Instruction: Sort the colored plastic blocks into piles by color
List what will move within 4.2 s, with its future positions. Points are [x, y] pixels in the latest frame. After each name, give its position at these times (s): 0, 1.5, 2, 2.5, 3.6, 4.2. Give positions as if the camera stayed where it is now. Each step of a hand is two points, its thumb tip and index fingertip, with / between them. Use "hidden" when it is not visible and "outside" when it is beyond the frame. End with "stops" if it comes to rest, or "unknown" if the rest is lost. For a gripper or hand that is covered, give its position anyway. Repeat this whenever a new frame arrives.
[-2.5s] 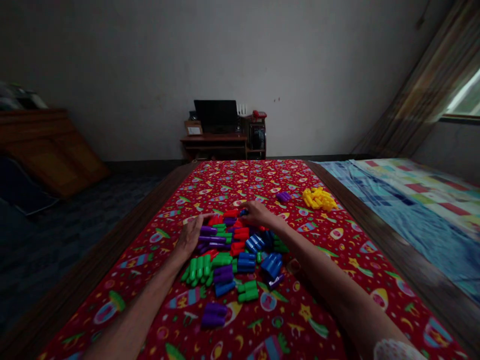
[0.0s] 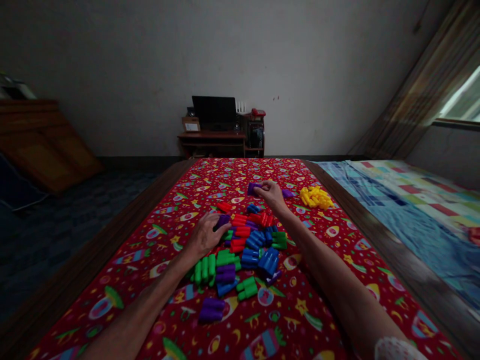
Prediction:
purple block: [222, 221] hidden [278, 193] hidden hidden hidden
purple block: [203, 242] [203, 242] [203, 242] [211, 240] [274, 185] hidden
left hand: [232, 224]/[227, 228] [216, 217]/[220, 219] [209, 219]/[215, 218] [209, 219]/[215, 218] [209, 219]/[214, 213] [209, 220]/[215, 213]
right hand: [254, 190]/[256, 189] [279, 193]/[272, 191] [280, 199]/[275, 195] [286, 192]/[285, 188] [277, 187]/[278, 186] [269, 194]/[267, 194]

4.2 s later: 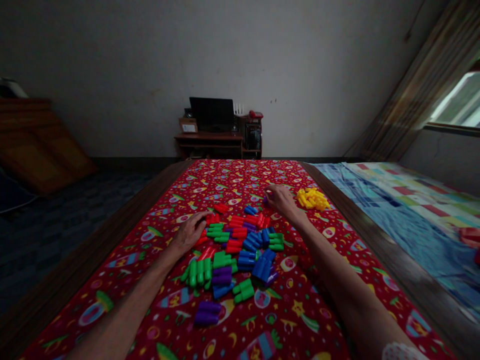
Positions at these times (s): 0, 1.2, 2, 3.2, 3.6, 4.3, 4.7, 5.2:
purple block: hidden hidden [231, 217] [271, 203] hidden hidden hidden hidden
purple block: hidden hidden hidden hidden [235, 226] [225, 222] [221, 217] [276, 197]
left hand: [206, 222]/[212, 215] [230, 239]/[233, 233] [230, 233]/[228, 231] [229, 230]/[229, 226] [232, 233]/[229, 238] [228, 223]/[225, 233] [228, 220]/[226, 220] [231, 227]/[235, 230]
right hand: [266, 195]/[264, 195] [243, 236]/[239, 239] [235, 218]/[232, 219] [231, 224]/[227, 221] [232, 213]/[235, 216] [240, 194]/[237, 203] [228, 214]/[223, 215] [279, 195]/[272, 193]

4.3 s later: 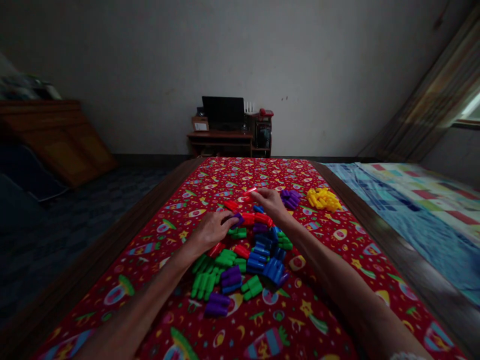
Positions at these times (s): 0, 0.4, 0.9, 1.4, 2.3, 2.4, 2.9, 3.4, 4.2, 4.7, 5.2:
purple block: [217, 305] [217, 305] [217, 305] [217, 305] [217, 305] [217, 305] [217, 305] [219, 308] [273, 199] [279, 199] hidden
purple block: [231, 276] [231, 276] [231, 276] [231, 276] [241, 257] [242, 255] [257, 191] [277, 198] hidden hidden hidden
purple block: [235, 218] [231, 213] [286, 196] hidden hidden hidden hidden hidden hidden hidden hidden
purple block: [260, 229] [260, 229] [260, 229] [269, 216] [280, 199] [279, 201] hidden hidden hidden hidden hidden
left hand: [238, 219]/[235, 229] [238, 216]/[236, 216] [241, 224]/[245, 226] [253, 259]/[252, 248] [236, 273]/[245, 262] [244, 257]/[247, 248] [238, 214]/[233, 209] [199, 322]/[222, 294] [249, 258]/[251, 243] [260, 256]/[266, 245] [236, 228]/[242, 224]
right hand: [251, 191]/[247, 200] [238, 210]/[233, 211] [289, 194]/[282, 192] [271, 214]/[263, 217] [284, 200]/[283, 197] [278, 199]/[277, 196] [262, 197]/[258, 198] [280, 187]/[275, 189] [271, 198]/[266, 199] [284, 190]/[278, 192] [265, 257]/[256, 248]

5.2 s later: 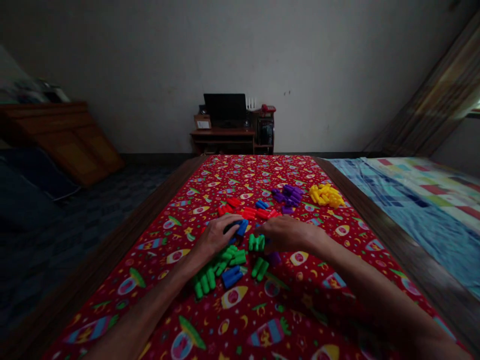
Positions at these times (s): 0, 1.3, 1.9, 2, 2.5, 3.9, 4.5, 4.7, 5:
red block: hidden hidden hidden hidden hidden [261, 215] [261, 215] [270, 214] [284, 211]
blue block: [232, 277] [232, 277] [257, 241] [259, 240] [240, 240] stops
left hand: [238, 224]/[244, 220] [233, 280]/[237, 243] [270, 289]/[281, 263] [272, 279]/[282, 263] [236, 210]/[240, 203] [214, 207]/[219, 206] stops
right hand: [266, 251]/[258, 243] [268, 255]/[263, 228] [269, 225]/[263, 212] [270, 224]/[263, 213] [261, 212]/[253, 207] [337, 207]/[328, 204] [274, 206]/[268, 206] [257, 220]/[251, 222] [281, 209]/[269, 200]

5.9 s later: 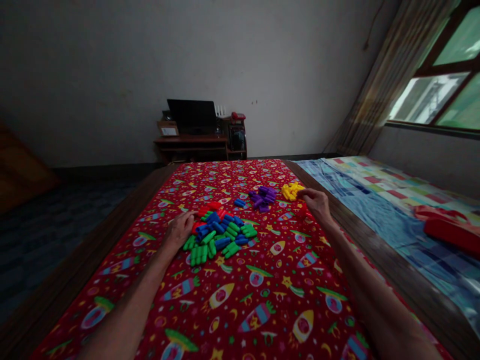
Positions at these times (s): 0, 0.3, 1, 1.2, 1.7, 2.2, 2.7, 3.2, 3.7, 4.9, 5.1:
red block: [214, 206] [214, 206] [285, 210] [306, 211] hidden hidden hidden hidden hidden hidden hidden
red block: [301, 198] [310, 205] hidden hidden hidden hidden hidden hidden hidden hidden hidden
red block: hidden hidden [223, 215] [223, 215] [223, 215] [231, 210] [299, 216] [299, 215] [299, 215] hidden hidden
right hand: [301, 198]/[293, 196] [226, 202]/[220, 201] [273, 205]/[273, 205] [300, 212]/[300, 210] [245, 214]/[239, 215] [237, 209]/[236, 207] [303, 215]/[302, 216] [239, 215]/[238, 219] [230, 217]/[223, 215] [310, 202]/[310, 210] [310, 202]/[309, 208]

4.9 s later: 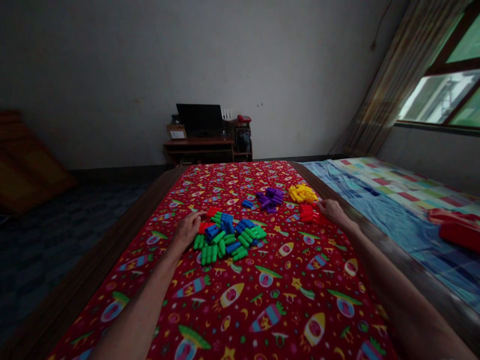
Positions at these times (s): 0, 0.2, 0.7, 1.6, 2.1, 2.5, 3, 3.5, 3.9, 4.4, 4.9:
red block: hidden hidden hidden hidden [211, 225] [211, 210] [261, 210] [304, 210] hidden hidden hidden
red block: hidden hidden hidden hidden hidden [197, 231] [198, 225] [199, 219] [260, 224] [310, 213] hidden
red block: hidden hidden hidden hidden hidden hidden hidden hidden hidden [207, 225] [215, 208]
left hand: [199, 218]/[207, 215] [199, 218]/[207, 215] [199, 219]/[207, 210] [211, 226]/[214, 221] [213, 230]/[213, 225] [213, 209]/[209, 206] [211, 221]/[214, 213] [207, 225]/[202, 221] [258, 236]/[262, 219] [213, 227]/[213, 225] [222, 214]/[218, 212]
right hand: [318, 203]/[318, 212] [318, 203]/[317, 210] [236, 209]/[236, 214] [253, 203]/[252, 202] [318, 204]/[316, 206] [298, 199]/[292, 201] [285, 210]/[282, 209] [302, 206]/[298, 205] [260, 225]/[253, 216] [316, 220]/[309, 217] [283, 219]/[276, 214]

